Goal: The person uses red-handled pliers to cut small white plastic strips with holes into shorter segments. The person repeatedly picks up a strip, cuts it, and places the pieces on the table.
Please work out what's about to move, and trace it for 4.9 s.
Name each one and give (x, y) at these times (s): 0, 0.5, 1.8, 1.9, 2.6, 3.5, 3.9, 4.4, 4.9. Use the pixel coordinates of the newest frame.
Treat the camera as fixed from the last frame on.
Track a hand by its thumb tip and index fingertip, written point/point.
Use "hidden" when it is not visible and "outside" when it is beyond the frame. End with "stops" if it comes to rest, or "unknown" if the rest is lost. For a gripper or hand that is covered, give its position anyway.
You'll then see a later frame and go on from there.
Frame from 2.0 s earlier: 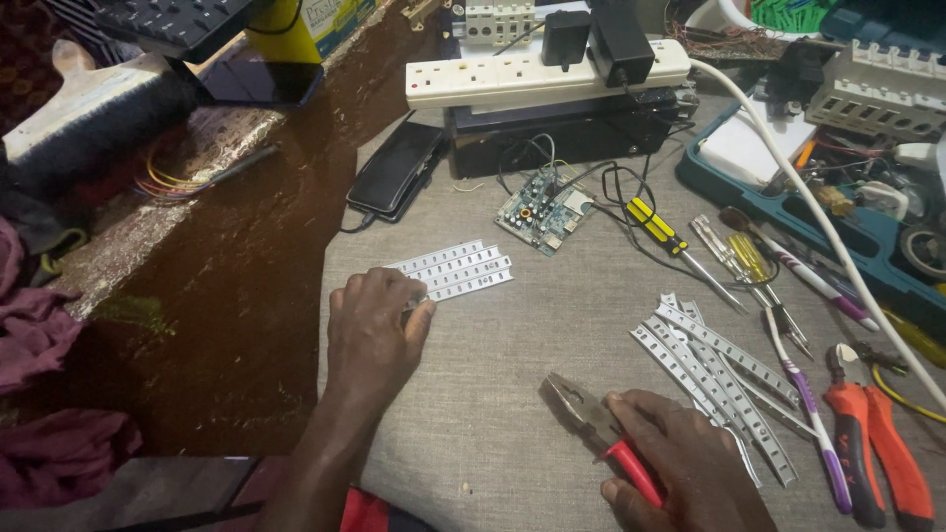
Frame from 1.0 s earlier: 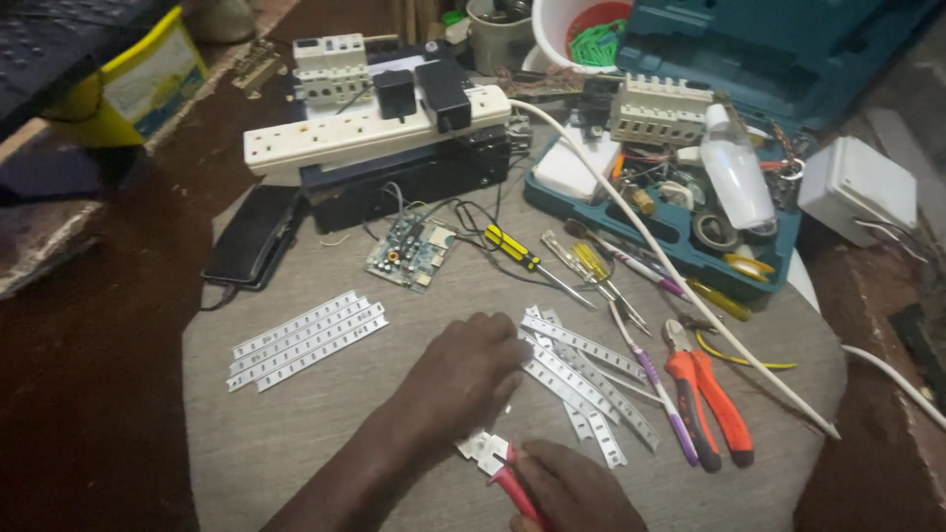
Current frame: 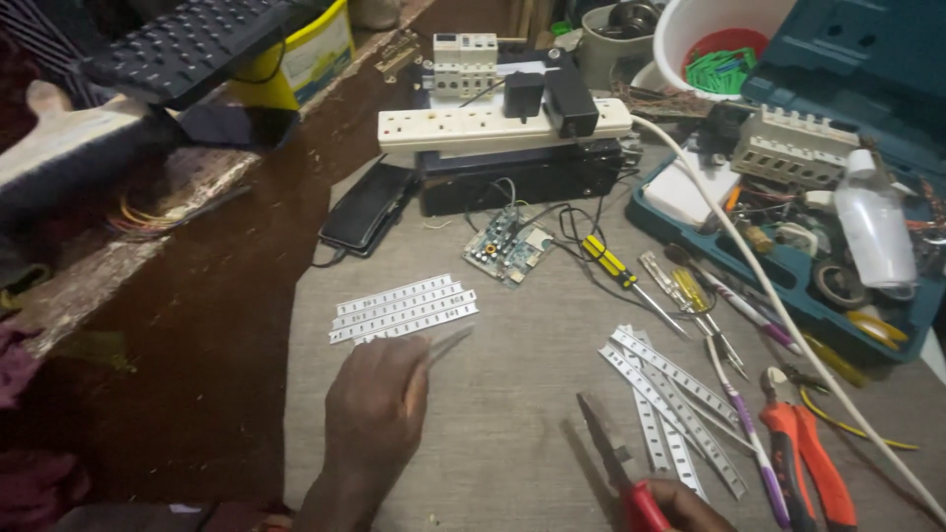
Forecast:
red-handled pliers: (624, 485) (633, 476) (670, 461) (670, 451) (611, 445) (495, 383) (500, 399) stops
white perforated plastic strip: (426, 353) (431, 372) (402, 347) (406, 350) (435, 369) (402, 363) (414, 367) (414, 377) (412, 381)
left hand: (422, 369)/(428, 351) (431, 387)/(427, 372) (387, 359)/(390, 342) (398, 359)/(398, 360) (431, 381)/(450, 371) (402, 365)/(431, 382) (412, 368)/(429, 385) (420, 383)/(446, 353) (423, 387)/(434, 409)
right hand: (645, 531)/(633, 495) (664, 515)/(635, 493) outside/(666, 479) (685, 465)/(649, 462) (606, 514)/(588, 459) (538, 450)/(490, 418) (545, 471)/(483, 426) (536, 460)/(488, 425) (528, 451)/(518, 358)

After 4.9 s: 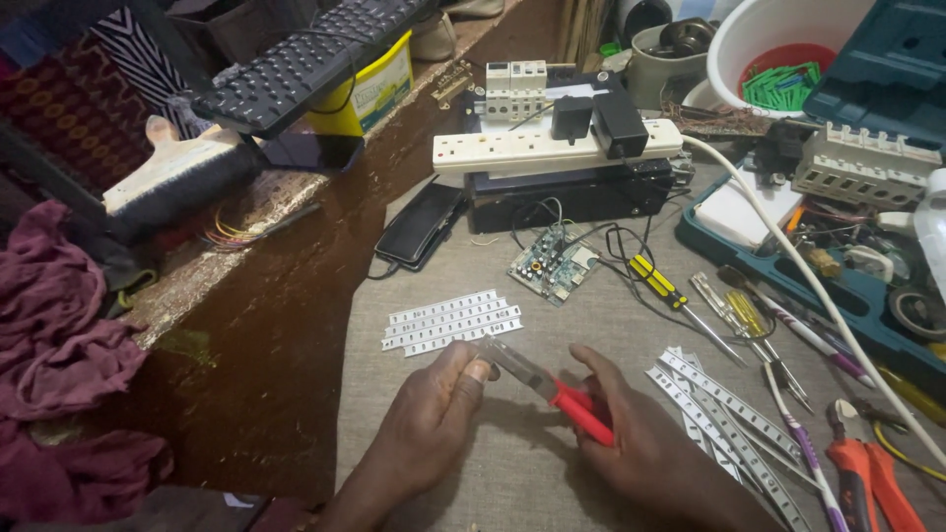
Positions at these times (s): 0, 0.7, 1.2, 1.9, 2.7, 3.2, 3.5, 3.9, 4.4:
red-handled pliers: (554, 392) (561, 394) (559, 397) (613, 370) (577, 382) (575, 379) (569, 383) (578, 383) (566, 405)
white perforated plastic strip: (473, 362) (488, 363) (490, 362) (417, 365) (489, 323) (487, 338) (485, 336) (499, 343) (494, 368)
left hand: (483, 367)/(492, 389) (499, 370)/(509, 360) (501, 375)/(509, 361) (411, 339)/(431, 334) (467, 316)/(456, 317) (475, 333)/(464, 341) (473, 334)/(460, 341) (491, 346)/(479, 348) (512, 375)/(512, 403)
right hand: (578, 439)/(569, 351) (563, 421)/(565, 407) (556, 415)/(562, 410) (590, 381)/(574, 389) (552, 420)/(547, 427) (550, 418)/(550, 425) (547, 418)/(546, 415) (559, 416)/(554, 397) (578, 439)/(556, 390)

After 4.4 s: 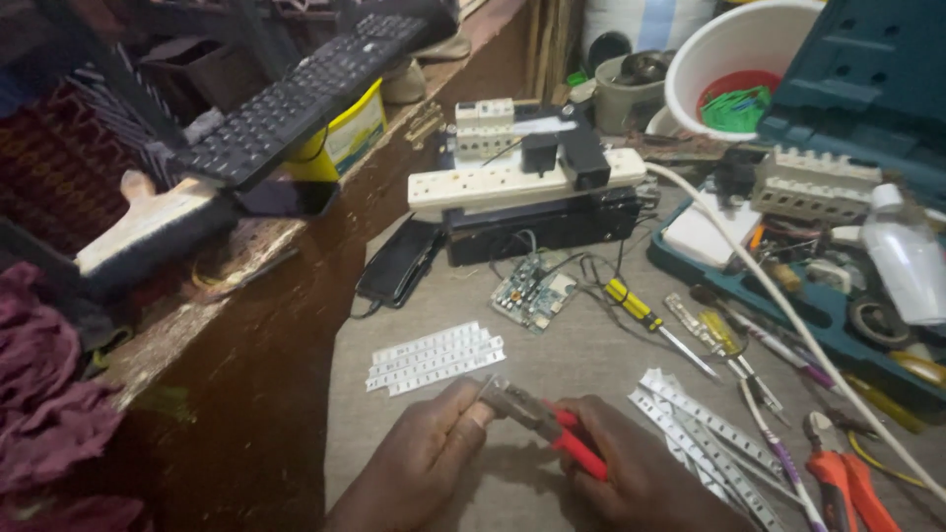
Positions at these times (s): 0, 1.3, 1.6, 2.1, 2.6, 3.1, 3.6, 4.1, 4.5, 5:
left hand: (493, 404)/(496, 431) (487, 416)/(486, 439) (486, 416)/(496, 437) (474, 409)/(483, 435) (481, 414)/(492, 442) (485, 417)/(492, 439) (479, 417)/(491, 434) (484, 395)/(495, 410) (485, 393)/(497, 395) (481, 408)/(485, 403)
right hand: (565, 463)/(541, 415) (559, 472)/(535, 408) (562, 487)/(531, 425) (550, 472)/(525, 412) (558, 480)/(550, 394) (566, 485)/(546, 409) (562, 487)/(542, 451) (540, 472)/(543, 436) (549, 464)/(545, 423) (540, 453)/(547, 439)

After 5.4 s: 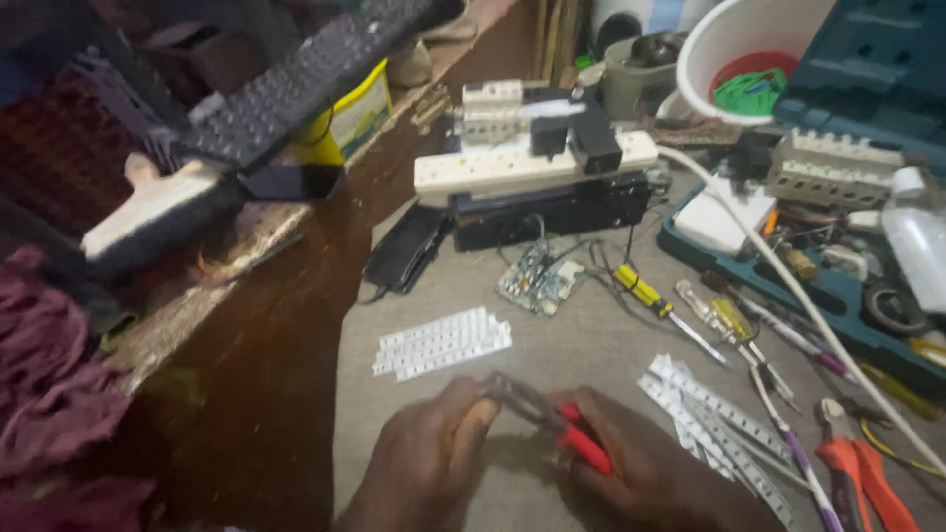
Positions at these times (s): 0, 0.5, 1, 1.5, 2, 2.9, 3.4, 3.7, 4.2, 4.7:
red-handled pliers: (556, 423) (600, 446) (571, 480) (572, 473) (610, 413) outside outside (763, 478) (576, 393) (535, 409)
white perforated plastic strip: (480, 395) (475, 381) (484, 345) (480, 344) (394, 390) stops
white perforated plastic strip: hidden hidden hidden hidden hidden (659, 388) (619, 408) (556, 374) (451, 415) (439, 394)
left hand: (486, 404)/(486, 429) (485, 390)/(483, 408) (465, 378)/(465, 372) (456, 368)/(447, 341) (410, 378)/(377, 335) (564, 409)/(575, 377) (591, 420)/(587, 413) (530, 405)/(530, 403) (451, 447)/(456, 450) (428, 407)/(451, 451)
right hand: (557, 460)/(538, 417) (631, 505)/(607, 403) (582, 528)/(588, 446) (583, 517)/(589, 444) (614, 476)/(618, 399) outside/(757, 530) outside/(799, 503) outside/(733, 462) (571, 445)/(578, 420) (573, 487)/(521, 454)

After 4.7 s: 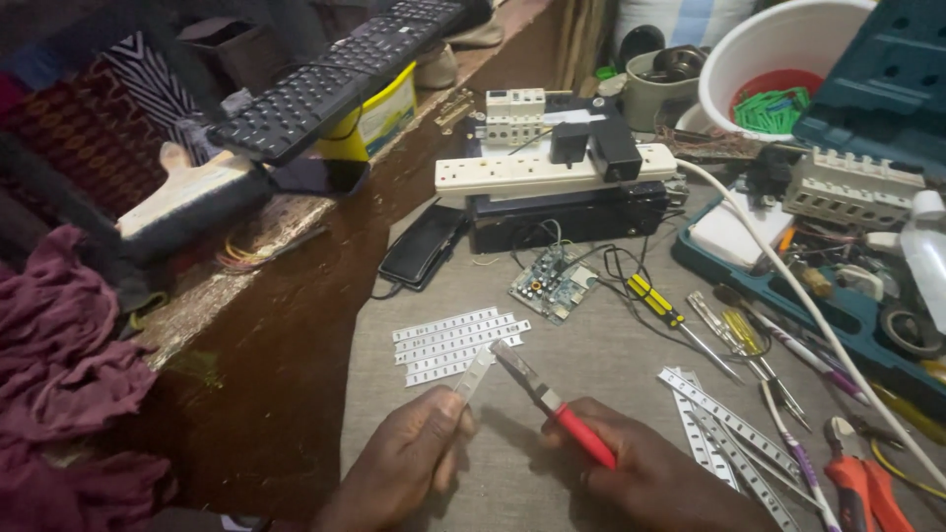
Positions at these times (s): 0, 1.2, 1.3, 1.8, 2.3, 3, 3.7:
red-handled pliers: (554, 406) (551, 420) (554, 421) (562, 430) (561, 438) (558, 442) (550, 439)
white perforated plastic strip: (467, 386) (470, 396) (471, 397) (483, 396) (487, 408) (490, 406) (476, 411)
left hand: (455, 398)/(475, 442) (462, 404)/(469, 453) (464, 405)/(465, 450) (488, 406)/(485, 422) (506, 422)/(484, 425) (505, 421)/(482, 419) (493, 421)/(469, 430)
right hand: (590, 483)/(540, 449) (588, 481)/(567, 461) (574, 476)/(576, 453) (567, 470)/(558, 449) (562, 472)/(559, 457) (560, 468)/(562, 450) (559, 483)/(558, 398)

